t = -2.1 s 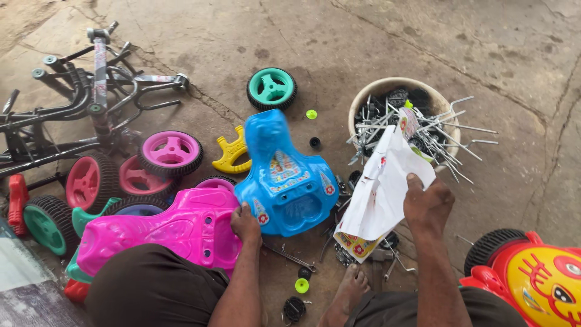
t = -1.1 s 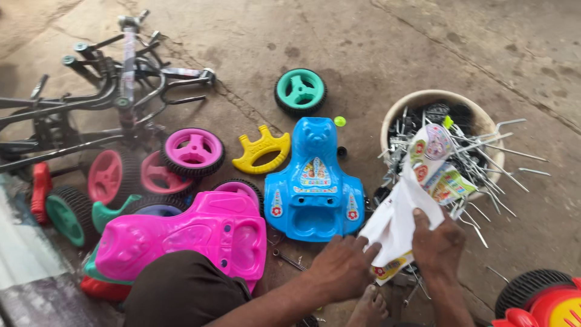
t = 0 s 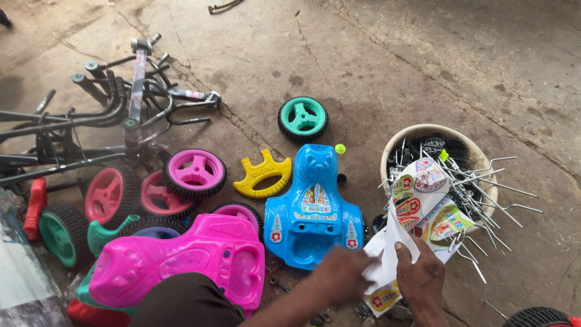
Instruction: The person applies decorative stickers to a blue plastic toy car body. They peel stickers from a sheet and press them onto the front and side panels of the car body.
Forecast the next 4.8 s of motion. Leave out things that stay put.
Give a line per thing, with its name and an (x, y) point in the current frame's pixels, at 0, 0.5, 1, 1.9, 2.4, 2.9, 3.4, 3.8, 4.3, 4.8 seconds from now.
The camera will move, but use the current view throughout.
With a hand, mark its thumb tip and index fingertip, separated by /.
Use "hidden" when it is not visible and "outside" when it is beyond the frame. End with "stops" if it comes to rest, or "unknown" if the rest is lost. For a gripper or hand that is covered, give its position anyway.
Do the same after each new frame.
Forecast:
blue plastic toy car body: (314, 208) (319, 206) (321, 231) (344, 214) (325, 211) (321, 222) (321, 223) (321, 222) (321, 222) (330, 224)
colorful sticker sheets: (413, 227) (409, 226) (410, 228) (415, 249) (413, 234) (412, 235) (412, 236) (413, 236) (415, 237) (412, 232)
left hand: (364, 278)/(366, 255) (313, 149)/(298, 141) (313, 176)/(317, 171) (315, 240)/(313, 212) (282, 244)/(282, 239) (269, 258)/(259, 250) (273, 268)/(264, 260) (273, 266)/(264, 260) (272, 264)/(262, 257) (314, 266)/(312, 240)
right hand: (399, 244)/(406, 236) (398, 252)/(406, 239) (402, 252)/(410, 243) (420, 250)/(426, 239) (404, 241)/(412, 232) (402, 243)/(407, 235) (402, 245)/(407, 238) (401, 245)/(407, 237) (393, 245)/(400, 236) (371, 251)/(377, 240)

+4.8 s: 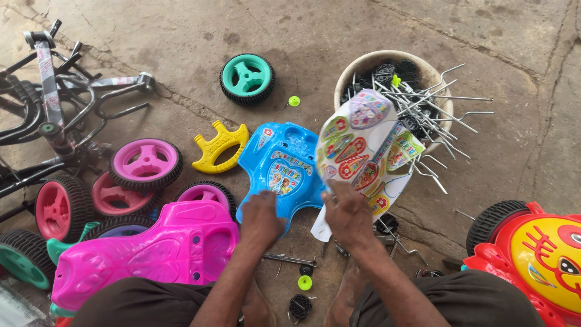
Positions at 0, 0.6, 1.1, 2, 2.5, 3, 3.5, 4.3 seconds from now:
blue plastic toy car body: (285, 177) (270, 176) (263, 187) (266, 178) stops
left hand: (283, 221)/(276, 197) (300, 249)/(300, 240) (292, 263)/(291, 256) (291, 263)/(291, 257) (291, 263)/(290, 257) (289, 263)/(290, 258) (288, 263)/(289, 257) (290, 260)/(289, 253)
right hand: (327, 192)/(332, 180) (348, 179)/(356, 170) (349, 180)/(356, 173) (352, 179)/(359, 173) stops

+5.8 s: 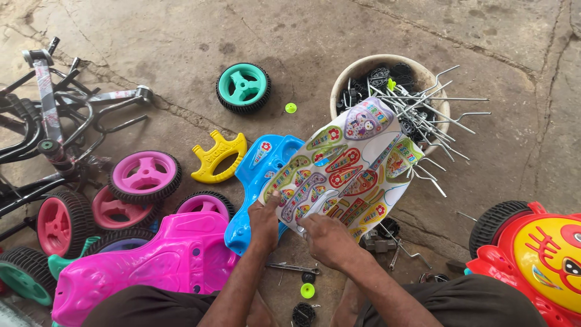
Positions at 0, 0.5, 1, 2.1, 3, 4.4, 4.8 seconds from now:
blue plastic toy car body: (261, 186) (261, 186) (261, 186) (261, 186) (261, 186) (270, 214) (271, 203)
colorful sticker sheets: (343, 173) (337, 178) (335, 179) (334, 181) (344, 177) (372, 160) (372, 160)
left hand: (277, 193)/(283, 188) (267, 188)/(276, 187) (261, 185)/(272, 185) (280, 191)/(282, 184) (351, 239)/(351, 230) (275, 215)/(269, 223) (273, 208)/(277, 215)
right hand: (310, 233)/(301, 222) (316, 239)/(308, 229) (332, 215)/(328, 203) (366, 171)/(365, 162) (425, 157)/(422, 151) (412, 160)/(411, 154) (407, 160)/(406, 155)

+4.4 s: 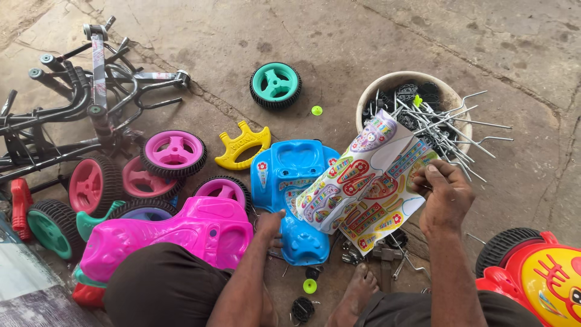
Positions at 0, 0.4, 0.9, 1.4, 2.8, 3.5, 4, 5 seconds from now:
blue plastic toy car body: (292, 195) (295, 185) (301, 148) (270, 140) (311, 159) (286, 153) (304, 158) (311, 155)
left hand: (287, 208)/(280, 215) (287, 200)/(289, 209) (282, 173)/(278, 162) (319, 190)/(316, 169) (310, 188)/(306, 180) (255, 166)/(258, 162) (249, 151)/(267, 148) (258, 156)/(266, 151)
right hand: (431, 168)/(431, 163) (426, 168)/(425, 163) (396, 168)/(393, 162) (384, 186)/(358, 174) (368, 193)/(366, 183) (321, 224)/(323, 213) (367, 181)/(354, 176) (363, 173)/(363, 169)

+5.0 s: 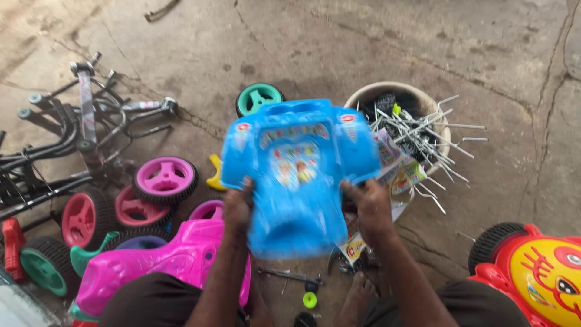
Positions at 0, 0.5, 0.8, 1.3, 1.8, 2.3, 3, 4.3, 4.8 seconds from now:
blue plastic toy car body: (295, 173) (222, 172) (225, 190) (239, 169) stops
colorful sticker sheets: (392, 177) (392, 177) (392, 177) (392, 177) (362, 192) (363, 189) (357, 189) (353, 188) (357, 181)
left hand: (245, 177)/(253, 172) (209, 189)/(203, 179) (234, 208)/(246, 211) (306, 204)/(303, 200) (322, 210)/(325, 205) (323, 218)/(329, 219) (325, 216)/(329, 222) (324, 216)/(326, 205) (323, 198)/(323, 186)
right hand: (346, 185)/(347, 181) (376, 177)/(376, 171) (372, 180)/(370, 176) (369, 195)/(366, 190) (340, 218)/(341, 206) (331, 226)/(335, 213) (337, 217)/(337, 216) (339, 209)/(329, 201) (342, 210)/(343, 204)

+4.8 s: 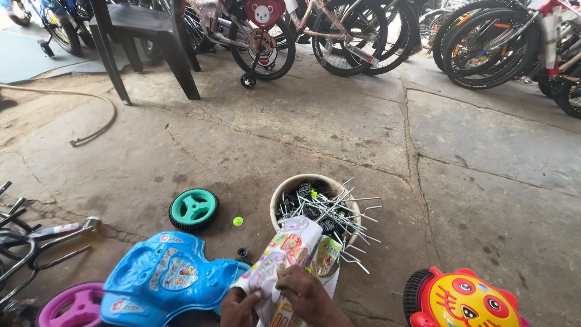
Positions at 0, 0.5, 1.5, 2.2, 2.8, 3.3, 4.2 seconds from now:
blue plastic toy car body: (172, 277) (172, 277) (172, 277) (172, 277) (167, 285) (181, 252) (272, 275)
colorful sticker sheets: (290, 263) (292, 281) (296, 271) (292, 275) stops
small colorful sticker: hidden hidden (299, 274) (282, 304) (280, 307) (278, 292) (273, 302)
left hand: (263, 288)/(262, 275) (263, 292)/(263, 282) outside (181, 305)/(184, 313) (150, 293)/(161, 281) (181, 269)/(170, 257) (255, 305)/(263, 296)
right hand: (281, 294)/(280, 287) (290, 294)/(289, 287) (303, 277)/(300, 274) (281, 304)/(281, 294) (283, 306)/(279, 300) (286, 291)/(282, 286) (278, 299)/(274, 296)

